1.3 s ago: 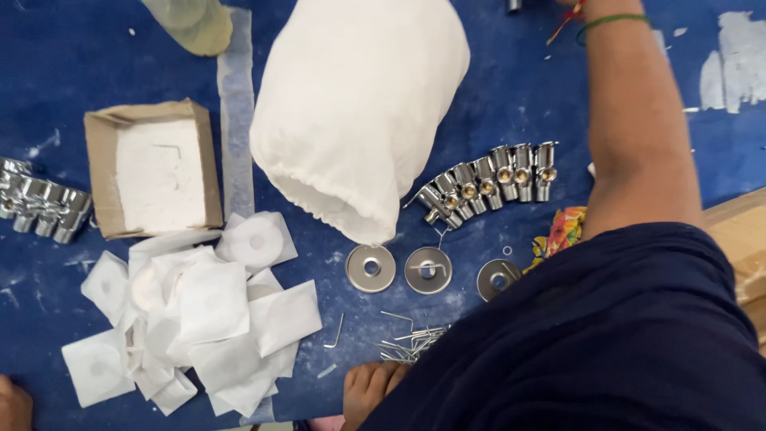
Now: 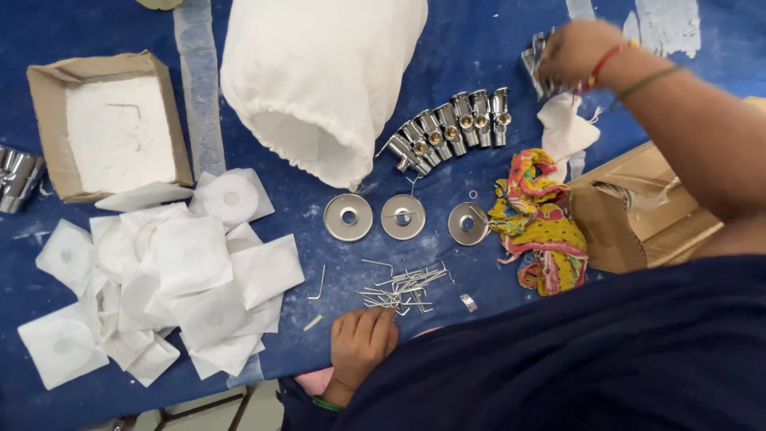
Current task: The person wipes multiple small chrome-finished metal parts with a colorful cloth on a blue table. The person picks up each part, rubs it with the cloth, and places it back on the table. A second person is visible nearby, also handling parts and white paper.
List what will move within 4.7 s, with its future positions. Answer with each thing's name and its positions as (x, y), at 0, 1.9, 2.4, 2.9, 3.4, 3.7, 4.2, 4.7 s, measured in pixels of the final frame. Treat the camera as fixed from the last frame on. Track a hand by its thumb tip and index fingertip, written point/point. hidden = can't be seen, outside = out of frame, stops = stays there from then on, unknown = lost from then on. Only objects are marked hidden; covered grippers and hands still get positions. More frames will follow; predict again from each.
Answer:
bunch of chrome valves: (541, 63) (533, 110) stops
small bunch of chrome valves: hidden hidden hidden hidden (455, 25) (455, 32) (459, 50) (465, 43)
left hand: (390, 316)/(390, 304) (343, 294)/(347, 275) (304, 169)/(306, 165) (326, 164)/(349, 139) (342, 112)/(379, 94) (319, 139)/(339, 122) (400, 317)/(397, 301) (389, 314)/(388, 314)

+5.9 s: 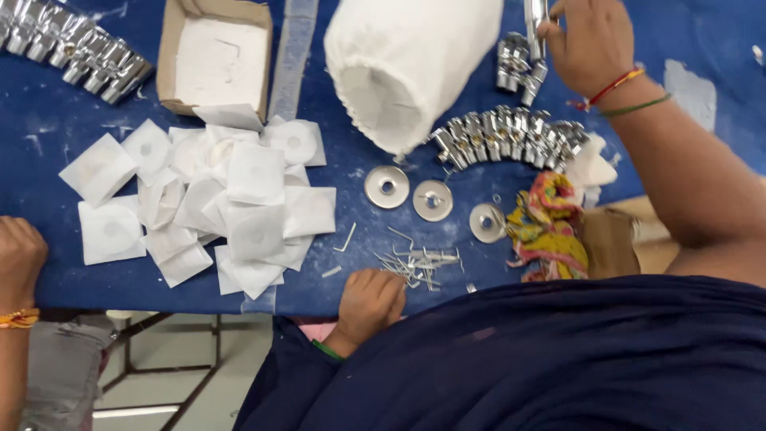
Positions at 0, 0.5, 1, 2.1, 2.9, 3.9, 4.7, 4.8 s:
colorful patterned cloth: (546, 227) (546, 227) (560, 212) (540, 298) (545, 284) (524, 266) (523, 264) (523, 273)
chrome angle valve: (536, 26) (453, 280) (431, 294) (506, 292) hidden (466, 308) (475, 287) (450, 279)
left hand: (400, 289)/(402, 278) (437, 254)/(446, 244) (434, 267)/(440, 256) (521, 331)/(510, 291) (488, 312)/(494, 272) (388, 190)/(406, 176) (453, 276)/(460, 236) (425, 262)/(444, 231)
right hand: (542, 35)/(557, 29) (475, 303)/(473, 282) (571, 220)/(577, 221) (531, 333)/(518, 276) (499, 330)/(500, 310) (487, 261)/(478, 244) (477, 251)/(470, 254) (477, 271)/(466, 254)

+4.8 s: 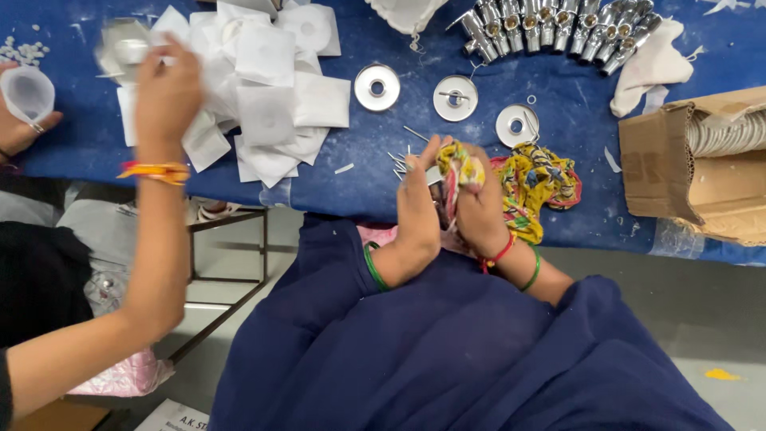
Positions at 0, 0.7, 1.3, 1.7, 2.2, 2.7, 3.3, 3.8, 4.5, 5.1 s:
colorful patterned cloth: (515, 183) (502, 182) (502, 184) (507, 184) (501, 190) (505, 185) (502, 186) (496, 189) (506, 187) (500, 187)
chrome angle valve: (437, 186) (398, 175) (398, 173) (401, 189) (409, 189) (416, 201) (421, 191) (416, 197) (427, 193) (421, 185)
left hand: (406, 160)/(438, 140) (357, 154)/(415, 133) (357, 154)/(419, 134) (349, 145)/(426, 137) (373, 160)/(448, 151) (371, 152)/(459, 161) (390, 162)/(461, 161) (391, 146)/(433, 179) (396, 150)/(457, 184) (386, 146)/(449, 171)
right hand: (463, 177)/(451, 156) (422, 198)/(418, 189) (425, 196)/(427, 189) (442, 190)/(434, 192) (425, 214)/(427, 199) (447, 200)/(436, 212) (436, 214)/(437, 227) (436, 235)/(425, 227) (450, 201)/(436, 197) (439, 221)/(437, 230)

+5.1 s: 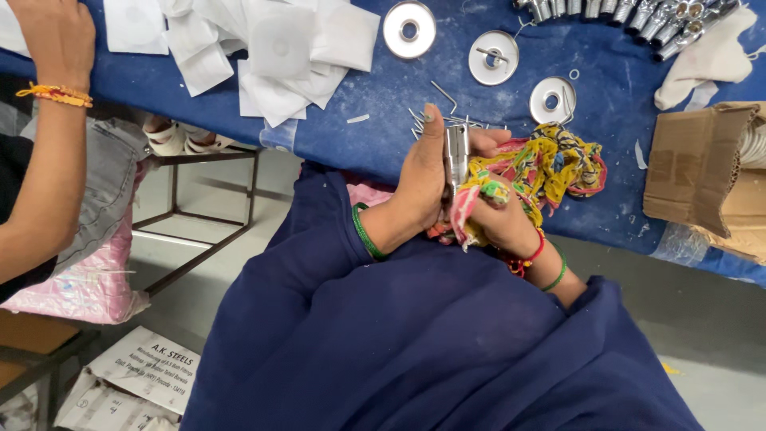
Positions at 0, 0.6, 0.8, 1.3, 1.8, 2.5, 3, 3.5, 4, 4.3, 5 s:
colorful patterned cloth: (536, 174) (537, 175) (535, 168) (512, 176) (515, 172) (538, 158) (540, 159) (536, 158) (533, 163) stops
chrome angle valve: (456, 157) (491, 140) (477, 137) (385, 129) (330, 140) (370, 155) (229, 147) (208, 155) (203, 144) (195, 122) (147, 112)
left hand: (426, 106)/(490, 146) (491, 150)/(505, 137) (489, 157)/(495, 124) (411, 105)/(474, 85) (412, 113)/(415, 97) (421, 109)/(428, 116) (269, 71)/(307, 78) (291, 79)/(295, 66) (234, 80)/(296, 68) (235, 78)/(273, 48) (234, 73)/(241, 42)
right hand: (462, 199)/(456, 208) (499, 174)/(485, 187) (474, 196)/(469, 195) (488, 196)/(480, 189) (483, 157)/(483, 157) (501, 130)/(499, 127) (500, 131)/(498, 127) (493, 129)/(492, 125) (490, 136)/(491, 131) (487, 135)/(488, 133) (484, 136)/(486, 132)

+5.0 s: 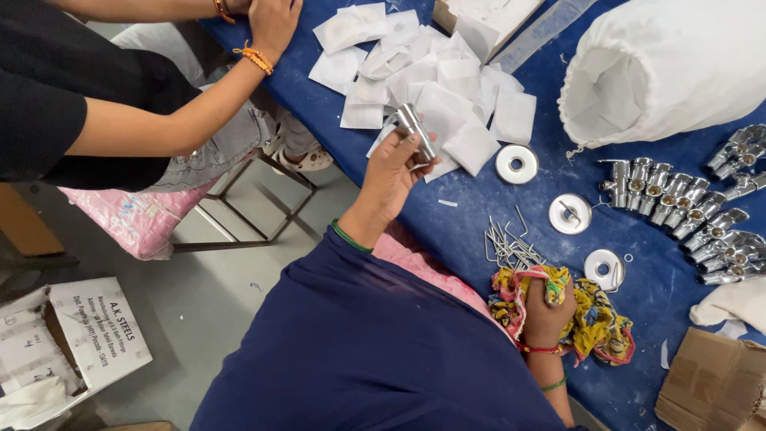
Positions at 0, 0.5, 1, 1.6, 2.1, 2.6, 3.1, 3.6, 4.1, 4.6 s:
colorful patterned cloth: (566, 311) (568, 314) (569, 314) (571, 313) (570, 312) (578, 324) (592, 315) (606, 336) (589, 332) (599, 324)
chrome angle valve: (415, 133) (346, 87) (316, 76) (339, 68) outside outside (623, 54) (623, 54) (623, 54) hidden
chrome angle valve: (619, 183) (619, 183) (619, 183) (619, 183) (619, 183) (619, 183) (619, 183) (618, 199) (608, 232) (545, 250)
left hand: (411, 135)/(421, 120) (352, 92)/(351, 76) (309, 84)/(322, 81) (343, 83)/(331, 72) outside (316, 3)/outside (499, 85)/(515, 62) (612, 214)/(617, 197) (602, 243)/(616, 231) (560, 260)/(562, 240)
right hand: (538, 273)/(540, 272) (538, 273)/(539, 270) (539, 273)/(540, 270) (536, 272)/(539, 269) (532, 272)/(535, 269) (535, 280)/(541, 278) (535, 274)/(548, 275) (570, 302)/(595, 286) (600, 300)/(603, 279) (546, 260)/(541, 253)

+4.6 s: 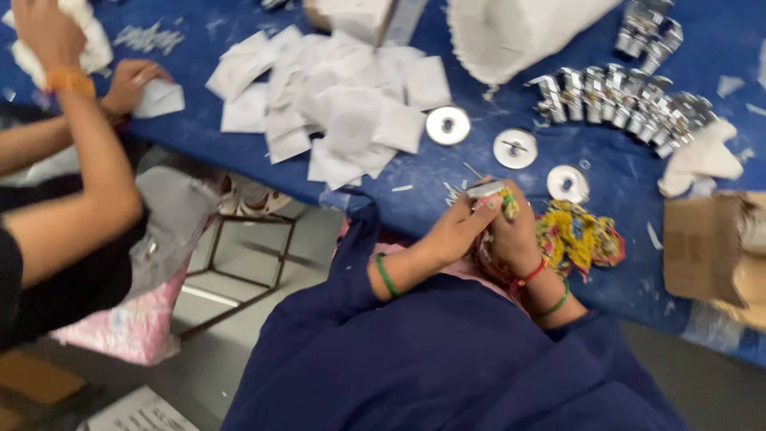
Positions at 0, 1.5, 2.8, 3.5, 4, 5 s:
colorful patterned cloth: (563, 233) (554, 238) (550, 248) (555, 238) (544, 238) (531, 158)
chrome angle valve: (485, 192) (452, 207) (454, 191) hidden hidden (405, 189)
left hand: (491, 198)/(492, 176) (460, 198)/(484, 183) (472, 212)/(470, 193) (496, 281)/(500, 262) (484, 267)/(499, 241) (401, 175)/(400, 168)
right hand: (490, 199)/(485, 195) (487, 223)/(472, 219) (463, 245)/(465, 228) (458, 251)/(454, 231) (458, 257)/(454, 237) (537, 87)/(557, 75)

